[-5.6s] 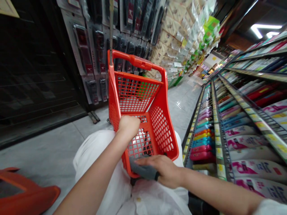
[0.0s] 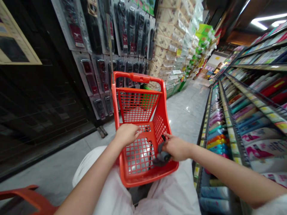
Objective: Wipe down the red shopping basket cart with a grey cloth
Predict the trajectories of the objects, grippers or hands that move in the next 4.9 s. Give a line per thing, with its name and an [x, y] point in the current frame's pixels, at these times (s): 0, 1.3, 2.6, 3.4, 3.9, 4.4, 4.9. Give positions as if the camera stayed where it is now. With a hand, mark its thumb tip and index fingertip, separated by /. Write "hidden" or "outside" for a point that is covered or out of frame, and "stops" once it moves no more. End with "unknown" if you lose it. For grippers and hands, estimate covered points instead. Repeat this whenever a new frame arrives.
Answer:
red shopping basket cart: [143, 128] [139, 121] [138, 117] [143, 115] [142, 115] stops
grey cloth: [162, 154] [152, 136] [151, 118] [199, 99] [186, 96] [184, 95] [189, 99]
left hand: [140, 131]/[139, 131] [124, 111]/[125, 97] [135, 128]/[132, 134] [157, 121]/[151, 125] [156, 123]/[152, 127] [156, 123]/[152, 128] [156, 121]/[152, 125]
right hand: [169, 155]/[166, 154] [159, 137]/[152, 133] [158, 119]/[150, 115] [199, 98]/[198, 94] [184, 98]/[184, 93] [183, 102]/[180, 95] [189, 92]/[187, 91]

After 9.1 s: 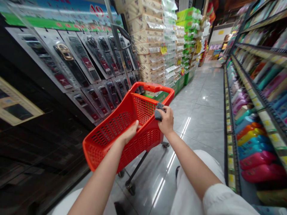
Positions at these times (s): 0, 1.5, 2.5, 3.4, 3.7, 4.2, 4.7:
grey cloth: [160, 112] [144, 140] [161, 123] [157, 131] [174, 112] [167, 109] [163, 115]
left hand: [139, 120]/[147, 132] [138, 121]/[146, 134] [144, 123]/[151, 128] [142, 121]/[150, 128] [142, 120]/[150, 128] [146, 123]/[151, 124] [147, 122]/[143, 123]
right hand: [159, 120]/[153, 112] [142, 143]/[137, 144] [163, 127]/[158, 119] [158, 135]/[153, 131] [169, 117]/[176, 109] [164, 114]/[167, 105] [160, 122]/[163, 111]

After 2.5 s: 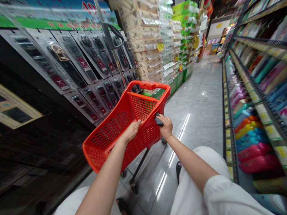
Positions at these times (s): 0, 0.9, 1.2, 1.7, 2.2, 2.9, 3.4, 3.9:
grey cloth: [159, 120] [156, 128] [172, 108] [165, 106] [161, 111] [158, 125] [157, 128] [159, 134]
left hand: [142, 120]/[149, 125] [140, 119]/[148, 125] [140, 118]/[148, 125] [144, 121]/[149, 121] [145, 120]/[142, 120] [142, 118]/[138, 122] [142, 118]/[138, 121] [145, 116]/[141, 120]
right hand: [162, 124]/[156, 116] [157, 132]/[152, 128] [167, 114]/[174, 105] [161, 111]/[165, 102] [158, 119]/[160, 108] [155, 126]/[159, 119] [156, 123]/[157, 123] [156, 132]/[156, 129]

